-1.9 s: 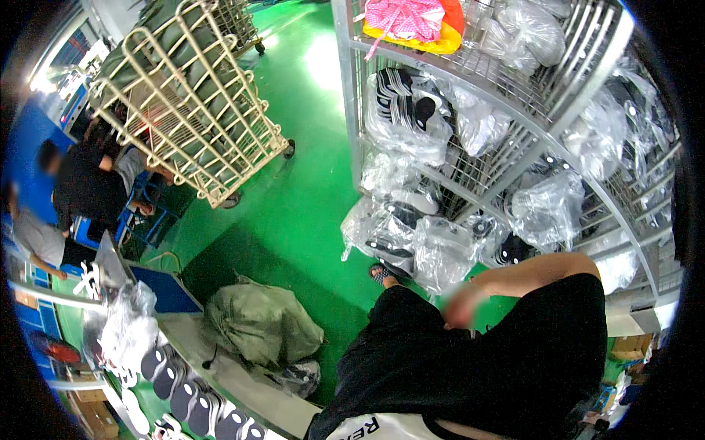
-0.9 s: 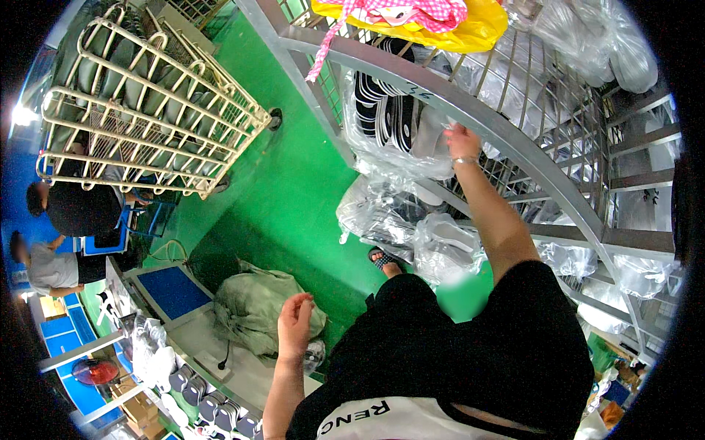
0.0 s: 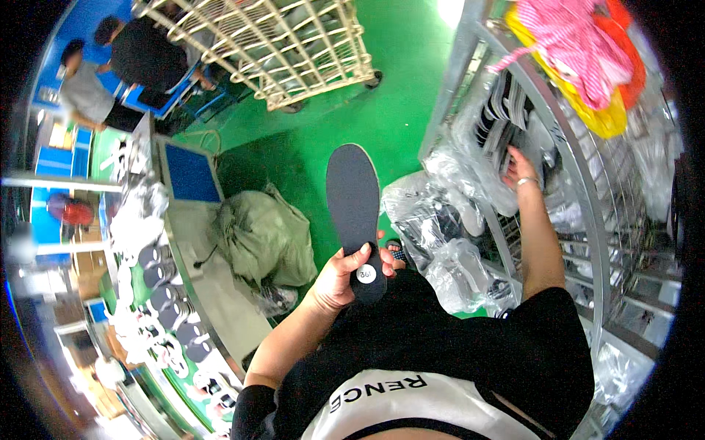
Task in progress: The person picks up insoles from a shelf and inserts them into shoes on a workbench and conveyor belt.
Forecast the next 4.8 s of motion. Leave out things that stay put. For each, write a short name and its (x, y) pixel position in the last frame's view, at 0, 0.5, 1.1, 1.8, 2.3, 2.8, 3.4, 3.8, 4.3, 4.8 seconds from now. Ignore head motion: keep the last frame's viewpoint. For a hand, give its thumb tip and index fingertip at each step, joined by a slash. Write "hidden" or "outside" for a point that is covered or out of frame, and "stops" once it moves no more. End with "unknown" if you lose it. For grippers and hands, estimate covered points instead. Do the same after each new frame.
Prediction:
black insole with size sticker: (355, 218) (288, 277) (225, 385) (204, 390) (208, 394) (210, 404) (219, 403) (226, 402) stops
black insole with size sticker: hidden (471, 213) (178, 339) (180, 359) stops
blue stool with cardboard seat: hidden hidden outside outside (339, 432) (349, 414) (345, 422) outside stops
left hand: (369, 245)/(380, 231) (299, 298)/(311, 281) (230, 389)/(232, 378) (235, 404)/(236, 403) (333, 405)/(350, 416) (361, 419)/(373, 413) (350, 420)/(360, 424) (246, 419)/(245, 416) (222, 398)/(227, 400) (221, 397)/(225, 397)
right hand: (511, 146)/(508, 153) (474, 198)/(467, 199) (200, 335)/(194, 321) (211, 392)/(204, 385) (212, 394)/(206, 393) (214, 406)/(208, 404) (217, 405)/(215, 402) (228, 400)/(228, 397) stops

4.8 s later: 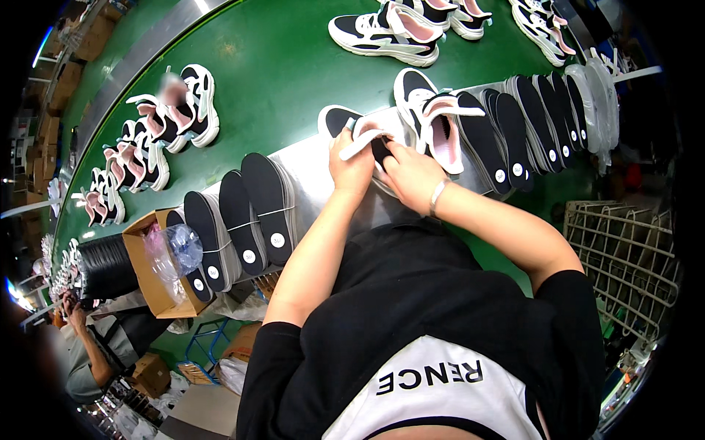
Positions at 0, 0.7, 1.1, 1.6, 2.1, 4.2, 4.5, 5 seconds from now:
black insole with size sticker: (380, 152) hidden hidden (395, 163) (366, 170) (381, 162) stops
black insole with size sticker: (512, 136) (512, 136) (512, 136) (512, 136) (519, 123) (452, 133) (457, 136) (459, 140)
black and white sneaker: (358, 145) (369, 153) (369, 149) (375, 155) (358, 160) (365, 151) stops
black and white sneaker: (430, 121) (430, 121) (430, 121) (430, 121) (430, 121) (431, 128) (435, 132) (437, 134)
left hand: (367, 135)/(359, 135) (373, 160)/(364, 142) (376, 159)/(369, 137) (374, 158)/(374, 135) (348, 150)/(342, 143) (438, 121)/(426, 113) stops
right hand: (392, 175)/(394, 167) (390, 182)/(392, 180) (396, 178)/(398, 173) (425, 196)/(420, 186) (500, 124)/(505, 117) (462, 161)/(454, 150) (469, 163)/(467, 159) (480, 173)/(474, 167)

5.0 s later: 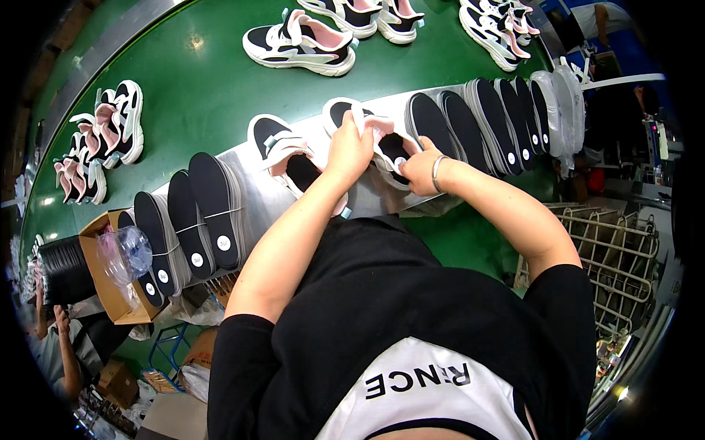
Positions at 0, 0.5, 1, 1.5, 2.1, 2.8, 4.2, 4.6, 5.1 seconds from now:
black insole with size sticker: (303, 173) (318, 175) (322, 151) (323, 139) hidden hidden hidden hidden hidden
black insole with size sticker: (392, 148) (394, 160) (397, 153) (303, 103) (218, 69) (218, 69) hidden hidden hidden
black and white sneaker: (289, 162) (299, 159) (306, 143) (310, 126) (159, 73) (165, 92) stops
black and white sneaker: (371, 141) (379, 148) (380, 142) (364, 124) (212, 65) stops
black and white sneaker: (300, 47) (300, 47) (300, 47) (300, 47) (300, 47) (306, 68) (333, 130) (337, 133) (340, 132)
black and white sneaker: (340, 12) (340, 12) (340, 12) (340, 12) (340, 12) (332, 20) (391, 102) stops
black insole with size sticker: hidden hidden hidden hidden hidden hidden (354, 137) (371, 150) (364, 132)
left hand: (369, 128)/(359, 118) (332, 180)/(315, 155) (398, 167)/(351, 124) (358, 151)/(346, 135) (210, 87)/(193, 75) (327, 135)/(311, 126) (340, 117)/(333, 119) (344, 129)/(334, 114) (349, 145)/(334, 118)
right hand: (416, 184)/(411, 177) (411, 175)/(415, 159) (408, 211)/(406, 186) (382, 200)/(377, 173) (346, 80)/(339, 56) (348, 96)/(356, 87) (368, 160)/(368, 157) (393, 176)/(399, 165) (352, 162)/(362, 159)

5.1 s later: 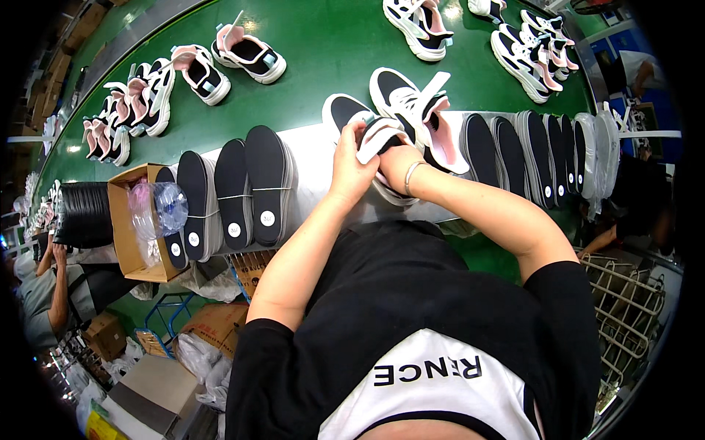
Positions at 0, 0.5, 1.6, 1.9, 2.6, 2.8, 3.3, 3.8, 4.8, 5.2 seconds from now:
black and white sneaker: (418, 120) (418, 120) (418, 120) (418, 120) (418, 126) (417, 137) (419, 141) (426, 146) (417, 139) (414, 137)
black insole with size sticker: (393, 143) hidden (402, 172) (373, 158) (371, 150) stops
black insole with size sticker: hidden hidden hidden hidden (514, 160) (514, 160) (516, 152) (514, 157) (449, 154) (435, 147)
left hand: (373, 155)/(362, 125) (378, 153)/(367, 125) (381, 128)/(385, 133) (360, 119)/(360, 113) (132, 198)/(116, 200) (227, 143)/(199, 124) (417, 122)/(413, 110) (423, 129)/(421, 119) (426, 123)/(414, 115) (426, 123)/(413, 117)
right hand: (375, 172)/(386, 170) (390, 180)/(387, 169) (390, 136)/(385, 143) (407, 155)/(406, 167) (438, 183)/(443, 169) (462, 173)/(467, 161) (501, 167)/(513, 163) (499, 176)/(513, 169) (464, 186)/(466, 178) (441, 169)/(440, 165)

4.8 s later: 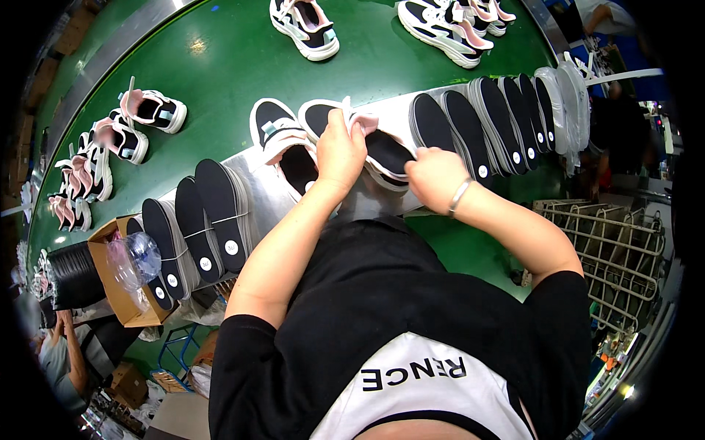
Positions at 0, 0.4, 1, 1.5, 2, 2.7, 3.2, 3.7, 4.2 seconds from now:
black and white sneaker: (286, 146) (286, 146) (286, 146) (286, 146) (286, 146) (228, 91) (202, 80) stops
black and white sneaker: (355, 143) (353, 140) (355, 139) (368, 145) (362, 137) (285, 101) (244, 64) stops
black insole with size sticker: (389, 154) (378, 145) (382, 143) (389, 161) (391, 148) (303, 89) (247, 59) stops
left hand: (358, 124)/(344, 118) (360, 123)/(347, 119) (361, 120)/(347, 112) (353, 140)/(343, 129) (368, 127)/(351, 117) (259, 111)/(244, 90) (313, 71)/(303, 43) (311, 67)/(310, 45) (309, 63)/(309, 49)
right hand: (416, 183)/(417, 173) (392, 167)/(390, 161) (406, 178)/(402, 168) (412, 156)/(399, 142) (405, 175)/(399, 168) (356, 165)/(355, 146) (378, 113)/(376, 113) outside/(382, 3) outside

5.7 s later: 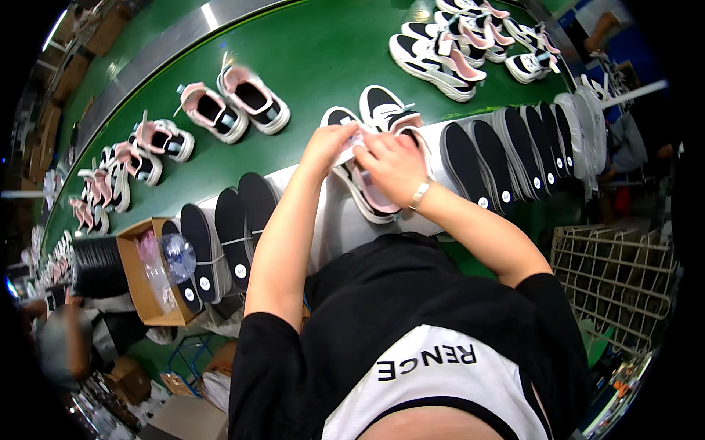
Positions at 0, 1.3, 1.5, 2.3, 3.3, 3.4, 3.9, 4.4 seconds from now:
black and white sneaker: (358, 167) (365, 173) (356, 162) (371, 164) (377, 167) (377, 167) (384, 165) (381, 176)
black and white sneaker: (394, 126) (394, 126) (394, 126) (394, 126) (394, 126) (394, 126) (394, 126) (420, 133)
black insole with size sticker: hidden (429, 163) (419, 184) (393, 169) hidden hidden (402, 171) (382, 189)
left hand: (353, 122)/(355, 136) (352, 163)/(348, 146) (357, 167)/(353, 150) (372, 162)/(368, 144) (377, 161)/(371, 144) (377, 161)/(371, 144) (379, 161)/(374, 144) (367, 132)/(353, 94)
right hand: (367, 166)/(364, 154) (442, 189)/(447, 185) (385, 198)/(388, 190) (392, 192)/(397, 191) (400, 188)/(390, 178) (401, 187)/(393, 179) (427, 208)/(422, 207) (435, 151)/(433, 142)

